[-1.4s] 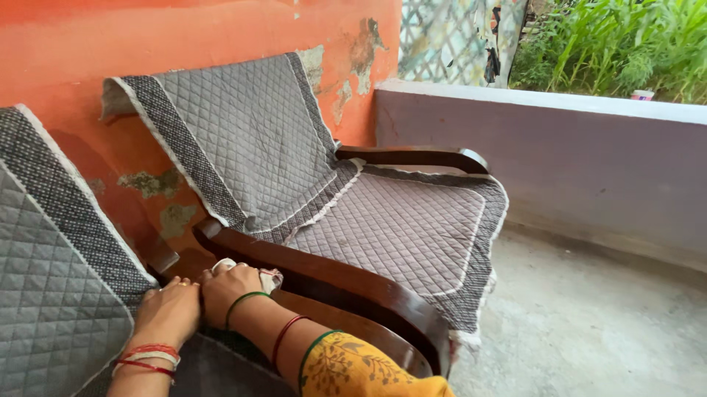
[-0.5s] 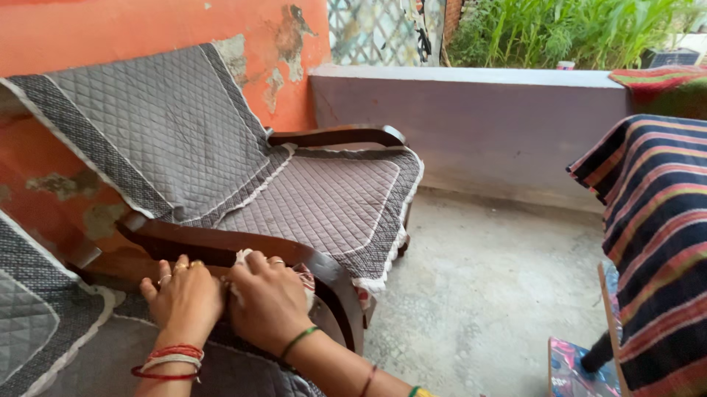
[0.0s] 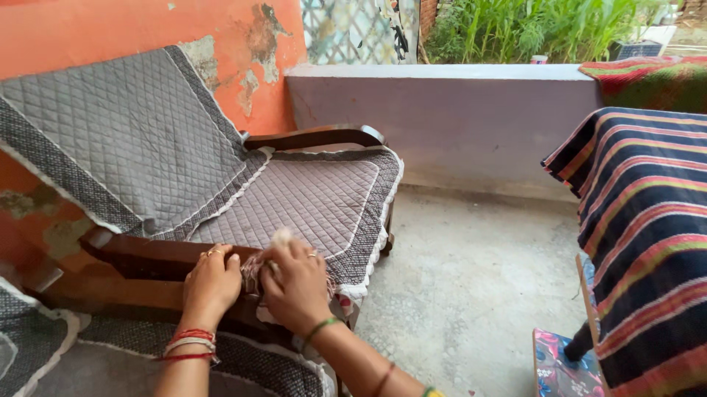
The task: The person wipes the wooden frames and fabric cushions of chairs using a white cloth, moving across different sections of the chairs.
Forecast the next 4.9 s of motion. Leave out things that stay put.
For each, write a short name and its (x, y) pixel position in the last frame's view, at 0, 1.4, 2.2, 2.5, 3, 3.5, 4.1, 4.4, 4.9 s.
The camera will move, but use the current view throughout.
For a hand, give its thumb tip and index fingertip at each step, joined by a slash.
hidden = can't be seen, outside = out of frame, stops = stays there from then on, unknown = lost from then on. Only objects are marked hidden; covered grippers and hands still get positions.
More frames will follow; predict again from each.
white cloth with red pattern: (274, 265) (263, 248) (177, 251) (154, 243) (170, 257) (210, 255) (267, 256) (275, 259) (252, 262)
left hand: (234, 252)/(229, 246) (209, 257)/(197, 245) (137, 271)/(127, 250) (136, 274)/(111, 254) (140, 270)/(134, 251) (188, 273)/(166, 263) (230, 275)/(207, 267) (235, 275)/(199, 270) (228, 276)/(197, 272)
right hand: (265, 265)/(265, 253) (230, 270)/(212, 261) (148, 274)/(140, 261) (118, 263)/(118, 250) (143, 266)/(165, 250) (193, 273)/(211, 257) (247, 275)/(264, 246) (274, 261)/(274, 251) (241, 272)/(244, 253)

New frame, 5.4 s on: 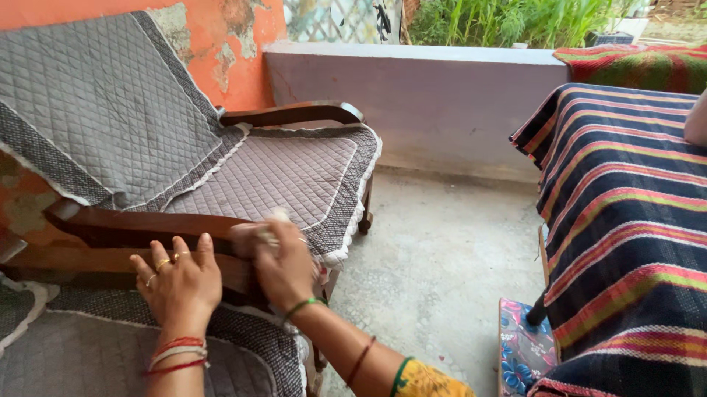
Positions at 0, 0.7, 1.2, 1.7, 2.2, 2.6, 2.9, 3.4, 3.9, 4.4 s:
white cloth with red pattern: (265, 232) (230, 255) (206, 257) (165, 247) (101, 245) (59, 245) (76, 243) (102, 244) (208, 243) (213, 252)
left hand: (204, 241)/(174, 239) (165, 230)/(166, 245) (139, 245)/(143, 252) (84, 280)/(73, 276) (52, 302)/(30, 274) (41, 295)/(7, 267) (44, 305)/(4, 274) (61, 294)/(41, 259) (165, 268)/(171, 238) (202, 268)/(193, 235)
right hand: (262, 237)/(258, 231) (190, 297)/(184, 267) (176, 302)/(168, 279) (140, 278)/(140, 260) (75, 276)/(75, 260) (23, 273)/(33, 255) (34, 270)/(43, 251) (74, 256)/(82, 242) (194, 269)/(183, 235) (199, 287)/(205, 241)

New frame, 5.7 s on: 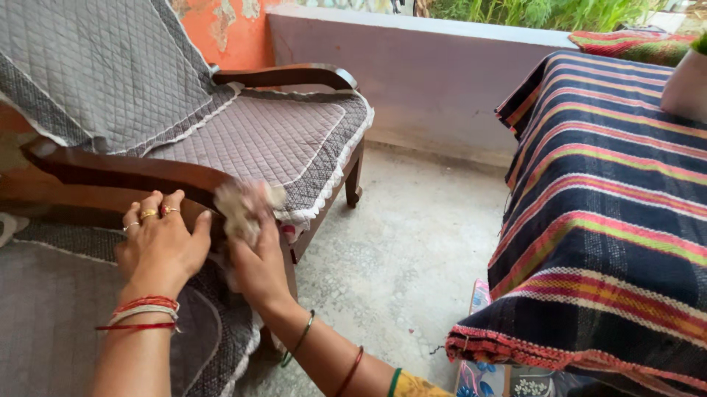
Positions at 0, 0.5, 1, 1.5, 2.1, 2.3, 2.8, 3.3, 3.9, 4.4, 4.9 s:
white cloth with red pattern: (245, 210) (261, 201) (228, 170) (291, 224) (287, 223) (294, 213) (183, 192) (184, 207) (197, 190) (166, 195) (145, 187)
left hand: (211, 220)/(176, 192) (208, 223)/(177, 195) (215, 229)/(177, 196) (246, 259)/(180, 193) (251, 249)/(174, 194) (248, 259)/(174, 194) (241, 260)/(181, 194) (202, 258)/(178, 226) (205, 248)/(172, 214) (135, 266)/(109, 222) (51, 306)/(21, 259)
right hand: (235, 233)/(249, 206) (259, 234)/(275, 211) (221, 205)/(209, 172) (270, 241)/(288, 224) (265, 237)/(279, 220) (267, 240)/(280, 224) (206, 218)/(200, 182) (222, 251)/(204, 215) (218, 160)/(218, 155) (159, 227)/(142, 197) (133, 215)/(109, 181)

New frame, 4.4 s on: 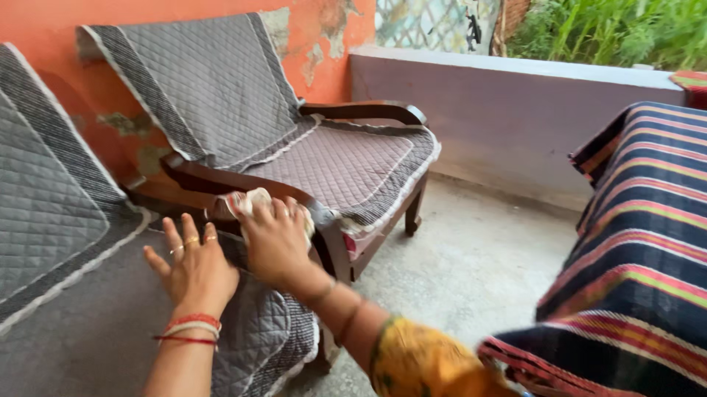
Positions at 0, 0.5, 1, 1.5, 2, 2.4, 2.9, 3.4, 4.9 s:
white cloth with red pattern: (256, 207) (238, 198) (239, 201) outside outside outside outside outside outside
left hand: (223, 263)/(209, 225) (164, 287)/(149, 247) (32, 357)/outside outside outside outside outside outside outside
right hand: (247, 234)/(239, 207) (227, 221)/(213, 192) (223, 213)/(226, 198) outside outside outside outside outside outside

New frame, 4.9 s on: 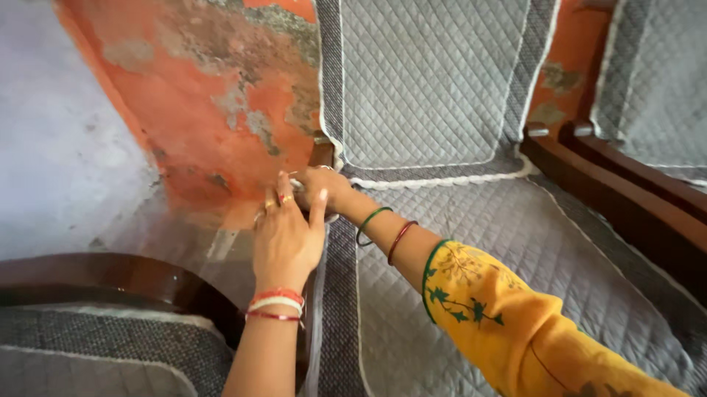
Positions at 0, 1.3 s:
white cloth with red pattern: (305, 184) (327, 214)
left hand: (321, 195)/(278, 174) (287, 200)/(296, 195)
right hand: (290, 197)/(294, 187) (282, 238)/(292, 216)

